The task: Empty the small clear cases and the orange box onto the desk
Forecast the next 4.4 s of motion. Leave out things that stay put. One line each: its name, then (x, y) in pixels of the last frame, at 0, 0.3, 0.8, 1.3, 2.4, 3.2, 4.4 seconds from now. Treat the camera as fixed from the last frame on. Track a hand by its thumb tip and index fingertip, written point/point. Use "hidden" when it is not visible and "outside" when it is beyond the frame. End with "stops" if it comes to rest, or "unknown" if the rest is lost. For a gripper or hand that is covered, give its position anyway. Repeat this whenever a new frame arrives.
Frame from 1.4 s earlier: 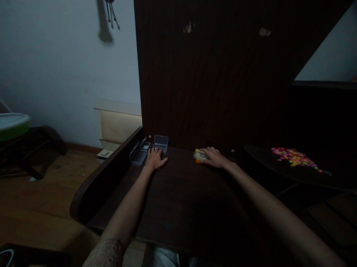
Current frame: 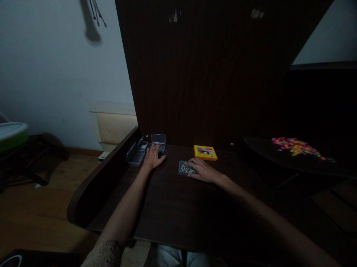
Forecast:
small clear hinged plastic case: (187, 168) (187, 169) (187, 170) (188, 170) (185, 174) (181, 176) (179, 172)
bunch of pale yellow beads: (187, 169) (187, 170) (187, 171) (188, 171) (185, 175) (182, 177) (181, 172)
left hand: (165, 156)/(161, 146) (165, 156)/(162, 150) (165, 155)/(161, 146) (160, 159)/(154, 154) (163, 158)/(163, 156) (184, 186)/(184, 165) (183, 180)/(184, 167)
right hand: (189, 175)/(184, 165) (189, 177)/(184, 166) (189, 177)/(184, 166) (189, 177)/(185, 166) (187, 182)/(181, 171) (187, 184)/(182, 173) (184, 178)/(175, 170)

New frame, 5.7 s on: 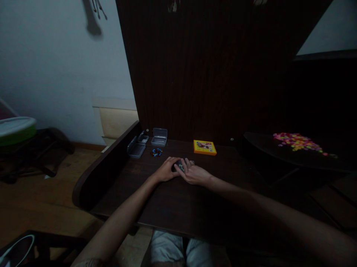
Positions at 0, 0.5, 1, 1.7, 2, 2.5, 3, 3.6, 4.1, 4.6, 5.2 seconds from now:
small clear hinged plastic case: (180, 166) (179, 166) (180, 166) (185, 161) (184, 155) (175, 152) (172, 148) (173, 148) (172, 147) (169, 143) (163, 143)
bunch of pale yellow beads: (181, 167) (180, 169) (180, 169) (184, 167) (181, 159) (170, 156) (168, 153) (167, 152) (168, 156) (164, 150) (161, 147)
left hand: (183, 174)/(183, 160) (182, 172)/(183, 160) (181, 172)/(183, 160) (181, 171)/(179, 151) (175, 157)/(174, 148) (165, 149)/(164, 145) (162, 147)/(160, 143) (160, 146)/(159, 143) (160, 145)/(156, 142) (163, 155)/(158, 138) (161, 153)/(156, 139)
right hand: (184, 173)/(175, 166) (182, 173)/(171, 169) (182, 173)/(170, 168) (190, 149)/(186, 147) (192, 145)/(194, 144) (181, 150)/(179, 153) (174, 155)/(172, 158) (173, 152)/(172, 155) (171, 151)/(172, 152) (167, 146)/(169, 148) (164, 145)/(165, 145)

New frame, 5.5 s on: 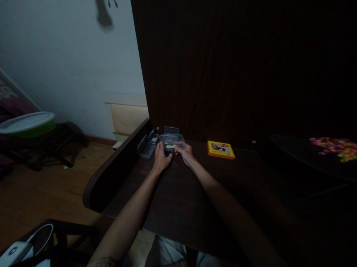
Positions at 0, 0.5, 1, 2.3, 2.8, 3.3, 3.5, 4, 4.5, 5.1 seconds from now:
small clear hinged plastic case: (172, 142) (171, 143) (171, 144) (173, 142) (191, 138) (188, 142) (189, 142) (191, 140) stops
bunch of pale yellow beads: (170, 146) (170, 148) (170, 149) (168, 155) stops
left hand: (171, 154)/(164, 140) (175, 155)/(162, 140) (174, 156)/(161, 140) (173, 155)/(164, 141) (175, 156)/(174, 147) (176, 156)/(176, 151) stops
right hand: (174, 146)/(175, 144) (172, 148)/(174, 146) (171, 150)/(172, 147) (176, 145)/(175, 143) (195, 140)/(192, 141) (193, 141)/(191, 144) (193, 141)/(192, 142) (193, 140)/(197, 138) (190, 143)/(191, 141) (188, 147)/(188, 145)

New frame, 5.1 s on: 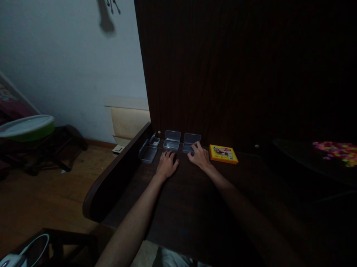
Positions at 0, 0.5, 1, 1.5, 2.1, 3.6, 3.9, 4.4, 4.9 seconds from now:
orange hinged box: (223, 154) (223, 154) (222, 154) (221, 162) (220, 163) (223, 159) (224, 158) (210, 149) (201, 147)
bunch of green beads: hidden hidden hidden hidden hidden (215, 167) (213, 166) (199, 156) (190, 151)
left hand: (177, 160)/(176, 155) (176, 159)/(176, 153) (176, 157)/(175, 155) (176, 156)/(176, 155) (176, 156)/(177, 152) (157, 146)/(161, 143) (173, 158)/(174, 150) (175, 157)/(175, 156) (177, 159)/(176, 156)
right hand: (190, 152)/(190, 149) (200, 153)/(202, 154) (221, 164)/(219, 152) (222, 176)/(219, 162) (222, 173)/(222, 151) (224, 164)/(226, 165) (225, 163)/(228, 164) (209, 153)/(212, 154) (198, 150)/(200, 153)

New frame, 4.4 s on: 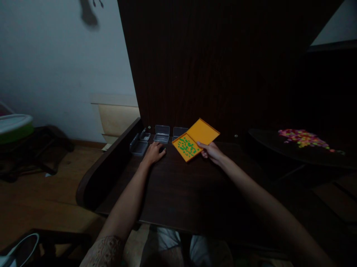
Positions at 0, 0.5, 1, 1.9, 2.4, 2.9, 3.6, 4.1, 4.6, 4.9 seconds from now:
orange hinged box: (195, 139) (188, 138) (180, 134) (171, 134) (169, 135) (167, 137) (167, 138) (166, 140) (166, 141) (164, 143)
bunch of green beads: (187, 147) (178, 142) (171, 138) (162, 143) (161, 143) (160, 142) (158, 144) (159, 144) (160, 146) (159, 148)
left hand: (165, 150)/(165, 149) (167, 151)/(167, 149) (167, 153)/(162, 139) (167, 150)/(160, 140) (166, 150)/(161, 141) (167, 149)/(159, 140) stops
right hand: (195, 143)/(198, 144) (185, 141)/(188, 144) (178, 137)/(180, 140) (168, 143)/(169, 146) (165, 144)/(168, 151) (163, 144)/(166, 151) (164, 146)/(166, 151) (164, 147)/(165, 150) (164, 148)/(164, 147) (163, 150)/(163, 147)

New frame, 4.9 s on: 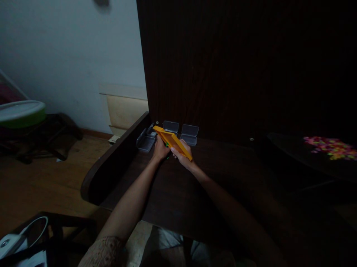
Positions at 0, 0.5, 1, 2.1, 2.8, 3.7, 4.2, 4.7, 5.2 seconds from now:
orange hinged box: (173, 142) (172, 141) (170, 140) (220, 142) (222, 146) (213, 141) stops
left hand: (173, 146)/(165, 135) (172, 146)/(164, 135) (172, 145)/(166, 137) (177, 152)/(172, 144) (173, 147)/(171, 146) (206, 161)/(208, 152) (206, 155)/(208, 155) (206, 157)/(211, 154) (206, 157)/(211, 153)
right hand: (171, 148)/(171, 144) (170, 147)/(168, 142) (168, 146)/(167, 141) (226, 144)/(227, 152) (227, 147)/(224, 147) (217, 140)/(216, 142) (217, 141)/(218, 144) (216, 139)/(219, 142) (221, 138)/(221, 143)

